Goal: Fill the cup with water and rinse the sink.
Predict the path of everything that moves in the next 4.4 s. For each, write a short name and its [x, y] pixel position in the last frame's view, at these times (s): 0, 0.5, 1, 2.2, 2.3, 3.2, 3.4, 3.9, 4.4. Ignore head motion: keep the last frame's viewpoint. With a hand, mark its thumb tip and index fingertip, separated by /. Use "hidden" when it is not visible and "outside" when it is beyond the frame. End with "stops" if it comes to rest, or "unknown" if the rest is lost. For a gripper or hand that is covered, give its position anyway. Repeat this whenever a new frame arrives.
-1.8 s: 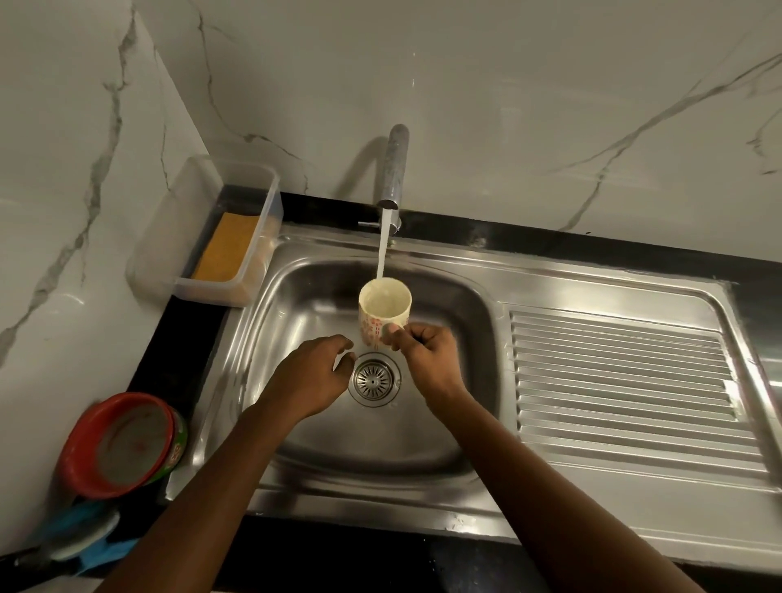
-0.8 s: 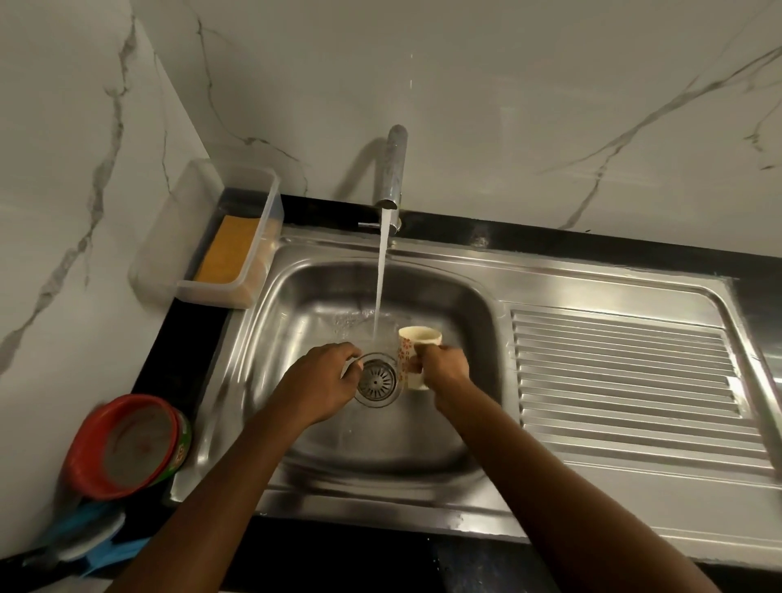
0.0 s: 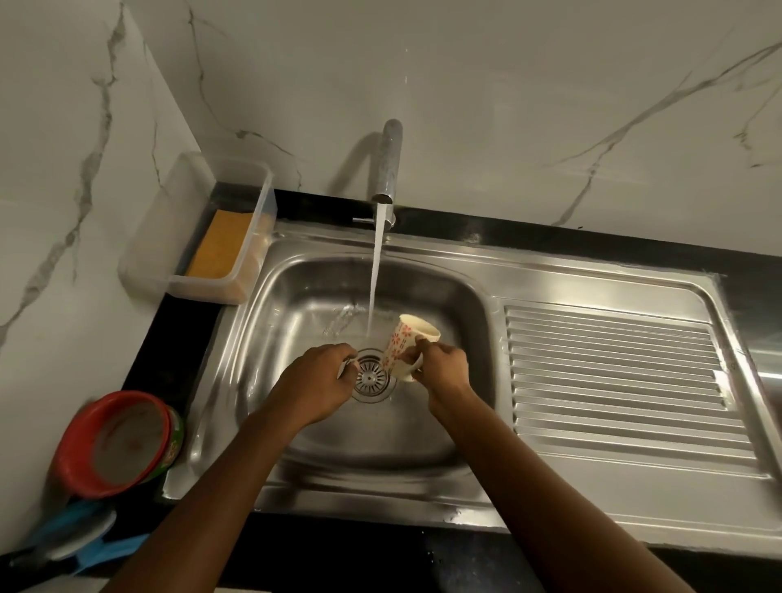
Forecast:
cream mug with red flower pattern: [409, 345] [410, 381] [416, 390] [388, 368] [348, 370] [409, 337] [407, 329] [404, 329] [413, 328]
left hand: [355, 363]/[357, 353] [350, 368]/[353, 361] [340, 382]/[347, 371] [311, 404]/[314, 395] [295, 397]/[296, 394] [339, 312]/[345, 309] [351, 266]/[354, 251] [359, 236]/[354, 219] [374, 243]/[381, 205]
right hand: [417, 348]/[409, 353] [401, 390]/[406, 381] [441, 386]/[428, 394] [382, 351]/[403, 360] [347, 365]/[367, 372] [426, 338]/[426, 366] [426, 333]/[420, 356] [423, 333]/[415, 357] [433, 331]/[425, 358]

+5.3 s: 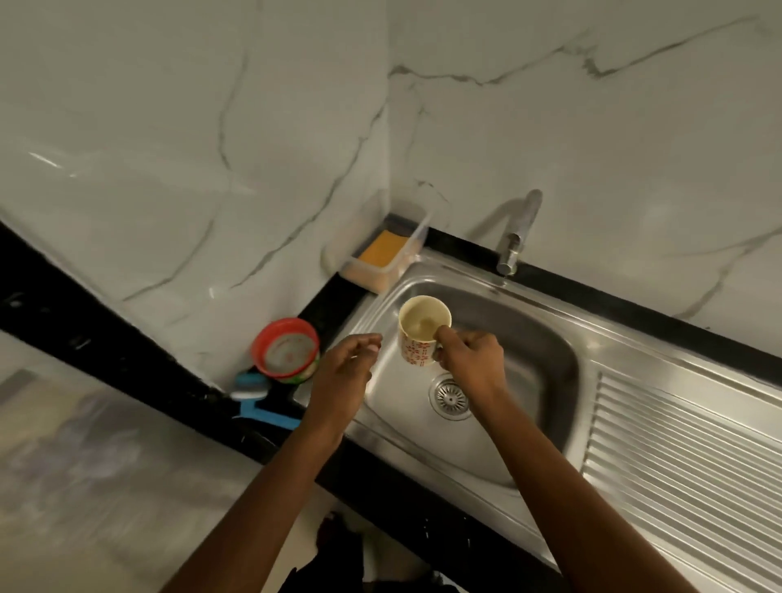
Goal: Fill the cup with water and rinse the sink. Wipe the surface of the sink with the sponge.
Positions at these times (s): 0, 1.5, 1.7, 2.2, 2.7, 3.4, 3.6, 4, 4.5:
cream mug with red flower pattern: [423, 329] [326, 288] stops
orange sponge cloth: [382, 249] [382, 249] [382, 249] [369, 246] [361, 212] [434, 284] [440, 262] [451, 263] [524, 294]
left hand: [373, 346]/[384, 337] [315, 283]/[326, 276] [323, 281]/[330, 272] [322, 286]/[331, 278] [336, 284]/[343, 271] [401, 317]/[410, 305] [401, 329]/[410, 315] [423, 344]/[432, 330] [475, 336]/[484, 325]
right hand: [441, 331]/[440, 360] [345, 239]/[346, 255] [367, 226]/[373, 231] [373, 241]/[399, 243] [372, 201]/[379, 205] [448, 266]/[460, 256] [432, 276]/[454, 242] [444, 295]/[447, 261] [520, 329]/[522, 288]

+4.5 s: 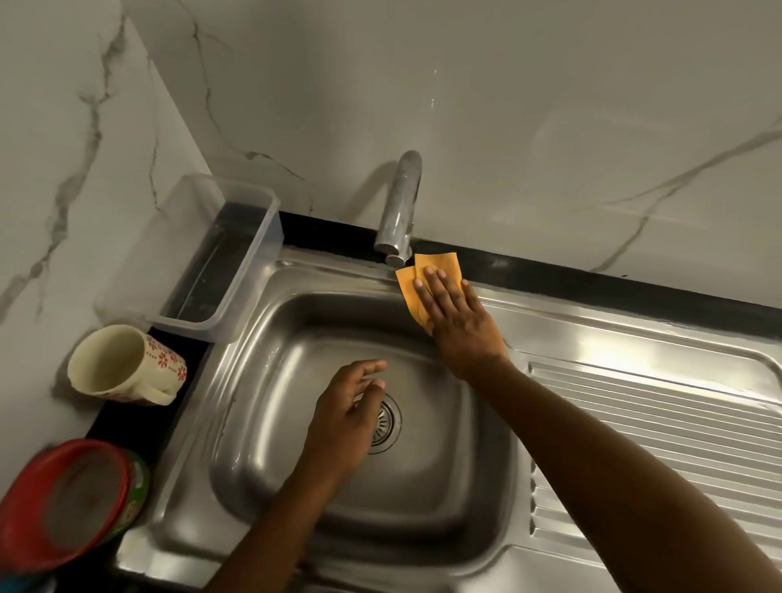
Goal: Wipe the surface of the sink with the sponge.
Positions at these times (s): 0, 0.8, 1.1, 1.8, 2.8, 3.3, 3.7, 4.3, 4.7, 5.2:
orange sponge cloth: [430, 286] [570, 329] [615, 345] [590, 329] [781, 362] outside outside outside outside outside
left hand: [376, 381]/[385, 361] [440, 395]/[448, 375] [445, 409]/[457, 388] [470, 426]/[483, 408] [582, 426]/[592, 409] [611, 441]/[620, 423] [633, 459]/[649, 443] [679, 526]/[696, 508] [691, 573]/[716, 561] outside
right hand: [435, 329]/[426, 279] [528, 331]/[553, 297] [564, 356]/[596, 321] [574, 297]/[575, 292] [682, 353]/[696, 316] [758, 375]/[778, 348] outside outside outside outside

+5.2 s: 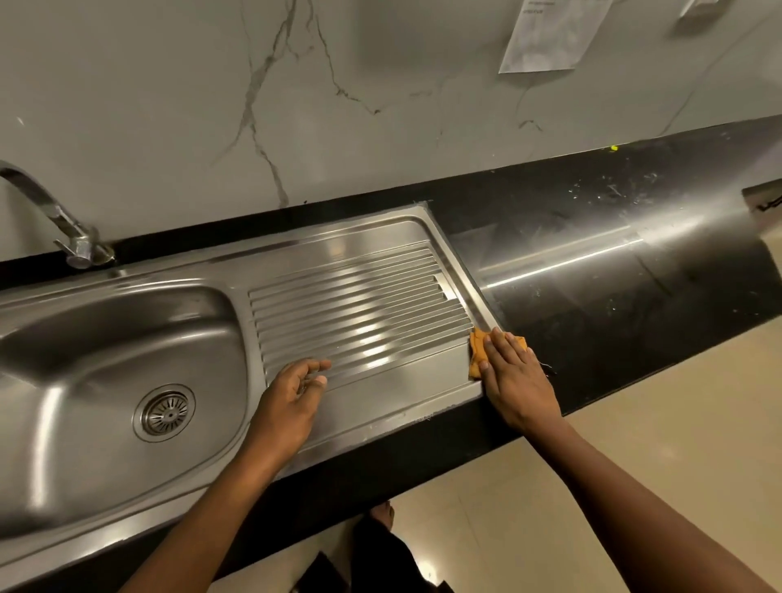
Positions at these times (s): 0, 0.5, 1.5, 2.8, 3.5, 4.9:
orange sponge cloth: [491, 352] [453, 376] [444, 393] [448, 316] [415, 328] [405, 277]
left hand: [322, 375]/[334, 359] [330, 391]/[343, 376] [317, 410]/[330, 393] [253, 369]/[266, 352] [243, 364]/[254, 352] [224, 362]/[234, 349]
right hand: [484, 361]/[489, 333] [459, 374]/[456, 390] [430, 410]/[450, 377] [458, 288]/[459, 285] [388, 339]/[412, 310] [379, 282]/[403, 261]

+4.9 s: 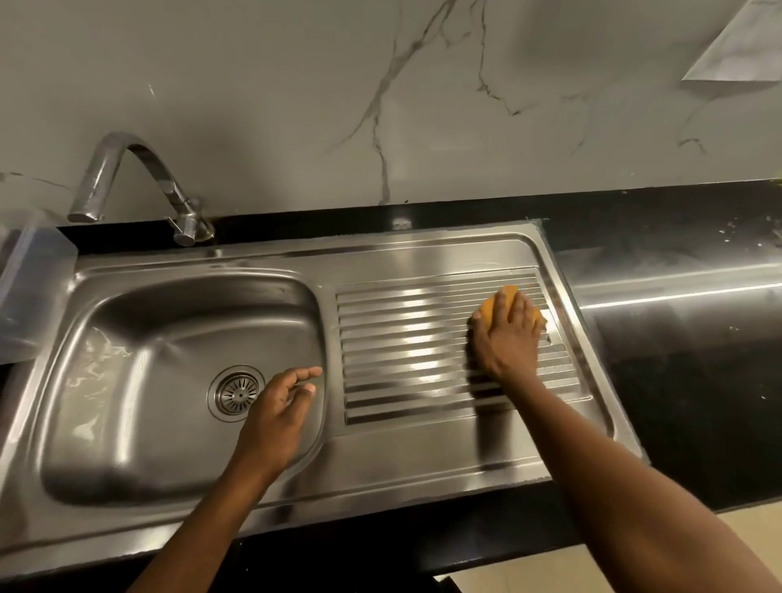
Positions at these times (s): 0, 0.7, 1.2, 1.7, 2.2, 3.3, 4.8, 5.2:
orange sponge cloth: [508, 311] [316, 338] [530, 268] [515, 260] [392, 272] [339, 322] [138, 570] [81, 498]
left hand: [315, 385]/[325, 370] [305, 372]/[317, 355] [335, 370]/[349, 355] [321, 366]/[332, 352] [289, 362]/[297, 347] [240, 407]/[252, 391] [35, 498]/[60, 471] outside
right hand: [479, 312]/[507, 290] [316, 347]/[311, 331] [528, 272]/[530, 255] [491, 268]/[512, 249] [366, 287]/[384, 259] [337, 289]/[330, 295] outside/[157, 523] [61, 515]/[105, 485]

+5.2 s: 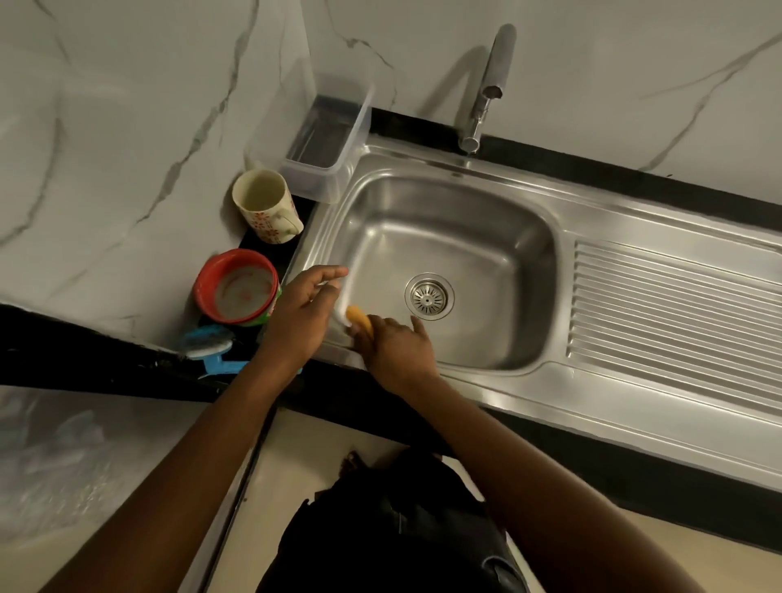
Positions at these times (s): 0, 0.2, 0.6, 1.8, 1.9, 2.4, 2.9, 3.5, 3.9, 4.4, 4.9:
orange sponge cloth: [360, 323] [424, 313] [464, 381] [324, 271] [321, 262] [349, 195] [399, 151] [367, 179] [337, 218] [391, 248] [357, 209]
left hand: [335, 282]/[349, 269] [338, 275]/[350, 263] [367, 282]/[377, 270] [316, 273]/[327, 254] [314, 268]/[326, 251] [323, 251]/[334, 235] [342, 218]/[354, 206] [338, 225]/[349, 216] [349, 223]/[362, 210] [344, 234]/[355, 226] [337, 244]/[350, 232]
right hand: [356, 328]/[368, 321] [420, 323]/[417, 303] [473, 393]/[450, 356] [301, 323]/[315, 268] [303, 305]/[321, 255] [339, 198]/[351, 178] [400, 167]/[410, 141] [364, 216]/[359, 174] [340, 262]/[329, 231] [399, 243]/[388, 247] [365, 192]/[346, 213]

